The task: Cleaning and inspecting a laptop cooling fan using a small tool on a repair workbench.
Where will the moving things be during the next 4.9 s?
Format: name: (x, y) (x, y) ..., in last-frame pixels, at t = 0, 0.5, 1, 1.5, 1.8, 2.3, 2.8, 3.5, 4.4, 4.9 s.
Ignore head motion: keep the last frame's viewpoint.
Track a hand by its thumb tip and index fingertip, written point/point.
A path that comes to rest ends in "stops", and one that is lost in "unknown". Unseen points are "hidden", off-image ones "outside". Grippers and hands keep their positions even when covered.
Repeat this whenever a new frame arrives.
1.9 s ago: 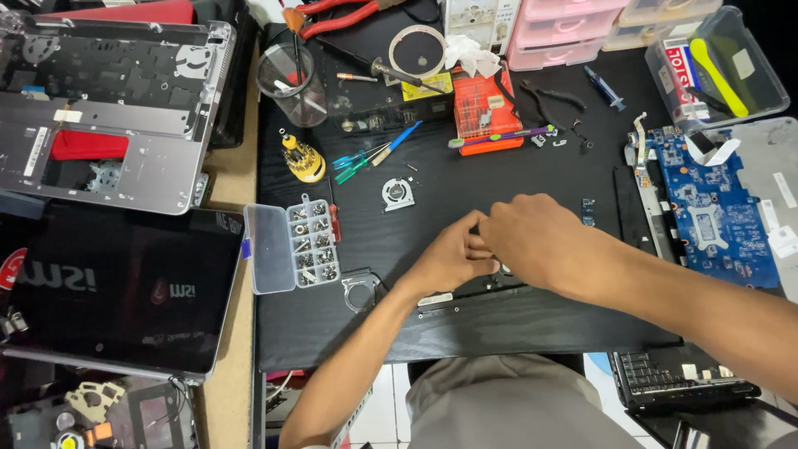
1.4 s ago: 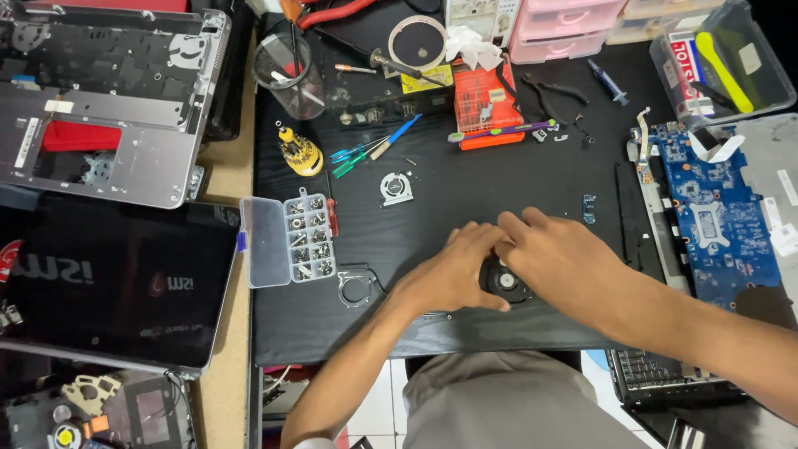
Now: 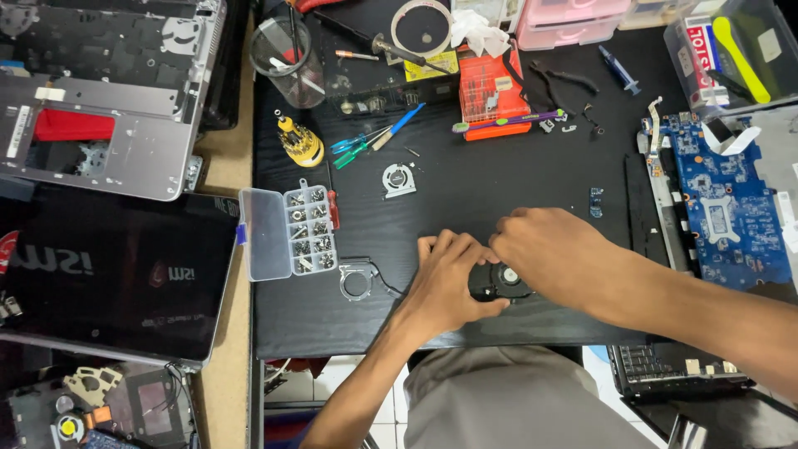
black laptop cooling fan with heat pipe: (504, 278) (507, 276) (510, 261) (505, 264) (503, 265) (490, 273) (484, 277) (480, 279) stops
orange and black screwdriver: hidden (574, 243) (606, 243) (551, 259) (543, 262) (516, 261) (507, 265) hidden hidden hidden
left hand: (505, 302)/(493, 265) (510, 308)/(503, 261) (508, 289)/(504, 265) (507, 285)/(496, 266) (506, 287)/(493, 265) (504, 287)/(490, 264) (506, 289)/(490, 258) (503, 287)/(488, 263) stops
right hand: (532, 256)/(524, 257) (587, 247)/(582, 253) (599, 249)/(600, 239) (539, 257)/(547, 249) (527, 260)/(534, 250) (501, 270)/(504, 253) (504, 273)/(497, 256) (510, 272)/(502, 266) (516, 279)/(522, 284) (515, 278)/(510, 283)

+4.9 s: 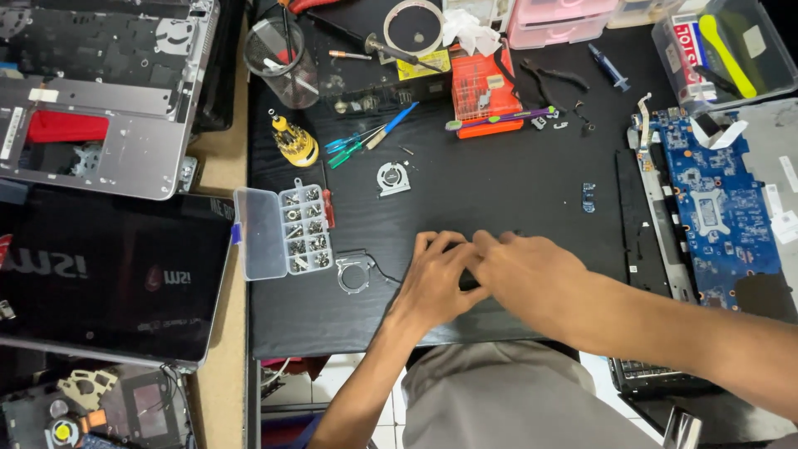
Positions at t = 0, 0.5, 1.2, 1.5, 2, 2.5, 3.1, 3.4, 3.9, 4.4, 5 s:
black laptop cooling fan with heat pipe: (470, 278) (476, 272) (503, 255) stops
orange and black screwdriver: hidden hidden (518, 164) (519, 168) (541, 200) (536, 241) (533, 243) stops
left hand: (492, 282)/(481, 261) (495, 282)/(480, 253) (501, 283)/(486, 257) (485, 245)/(477, 222) (484, 190)/(477, 162) (495, 219)/(495, 208) (501, 227)/(498, 203) (497, 216)/(499, 212) (494, 222)/(497, 218) (495, 225)/(498, 219) (495, 229)/(498, 218)
right hand: (509, 273)/(504, 278) (519, 269)/(512, 266) (519, 171)/(515, 156) (518, 174)/(515, 160) (536, 214)/(527, 186) (533, 248)/(537, 229) (533, 245)/(535, 234) (532, 247)/(533, 237) (531, 249)/(534, 243) (532, 250)/(534, 245) (530, 246)/(533, 236)

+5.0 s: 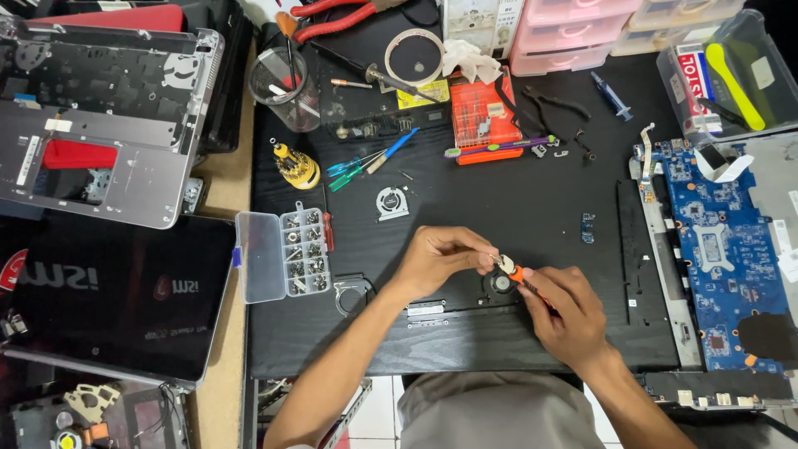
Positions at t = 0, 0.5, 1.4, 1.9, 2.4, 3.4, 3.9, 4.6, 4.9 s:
orange and black screwdriver: (526, 283) (529, 283) (615, 275) (592, 265) (570, 266) (564, 268) (538, 261) (527, 258) (525, 252)
left hand: (491, 262)/(493, 250) (490, 256)/(496, 245) (508, 313)/(504, 264) (510, 315)/(503, 268) (504, 314)/(504, 264) (503, 315)/(503, 264) stops
right hand: (525, 280)/(528, 271) (528, 283)/(530, 270) (603, 283)/(644, 265) (587, 270)/(602, 263) (557, 268)/(576, 258) (552, 266)/(572, 252) (523, 267)/(540, 242) (514, 272)/(527, 259) (499, 259)/(535, 252)

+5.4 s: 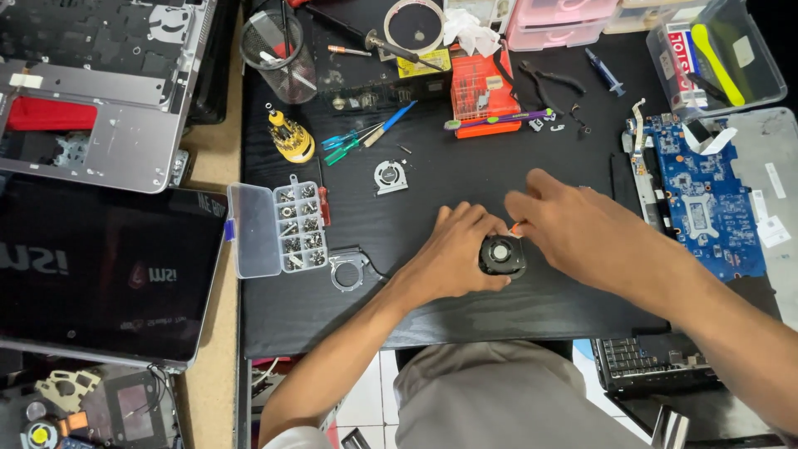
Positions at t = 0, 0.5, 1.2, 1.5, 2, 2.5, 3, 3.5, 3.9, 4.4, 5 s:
right hand: (521, 226)/(531, 227) (530, 227)/(536, 226) (533, 217)/(540, 233) (526, 215)/(533, 229) (537, 221)/(541, 233) (527, 220)/(533, 234) (523, 219)/(540, 236) (528, 221)/(544, 236) (533, 232)/(537, 236) (532, 231)/(532, 234) (536, 237)/(533, 237)

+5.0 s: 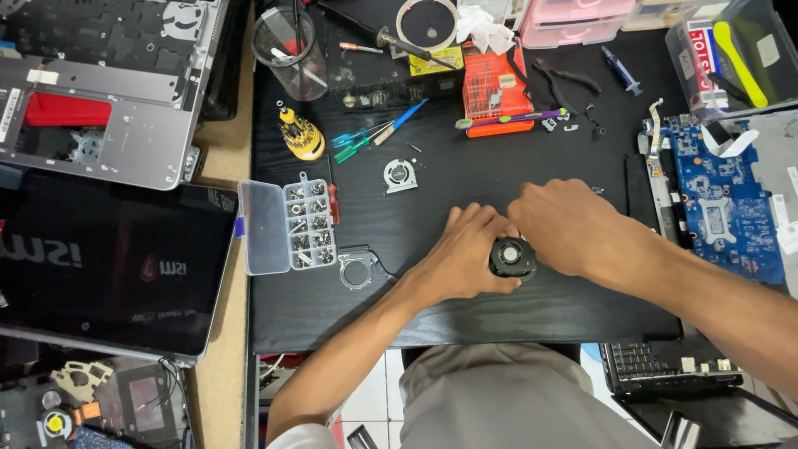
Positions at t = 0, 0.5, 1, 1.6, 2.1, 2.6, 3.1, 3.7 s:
orange and black screwdriver: hidden hidden hidden hidden (578, 197) (567, 230) (568, 231) (587, 240)
left hand: (515, 286)/(513, 237) (514, 286)/(513, 238) (513, 287)/(514, 238) (513, 286)/(512, 238) (512, 273)/(518, 232) (510, 253)/(522, 225) (512, 245)/(517, 224) (507, 241)/(512, 226)
right hand: (547, 239)/(545, 239) (545, 242)/(543, 238) (539, 236)/(550, 240) (540, 234)/(552, 241) (552, 214)/(567, 209) (539, 256)/(543, 238) (539, 254)/(544, 238) (583, 255)/(584, 240)

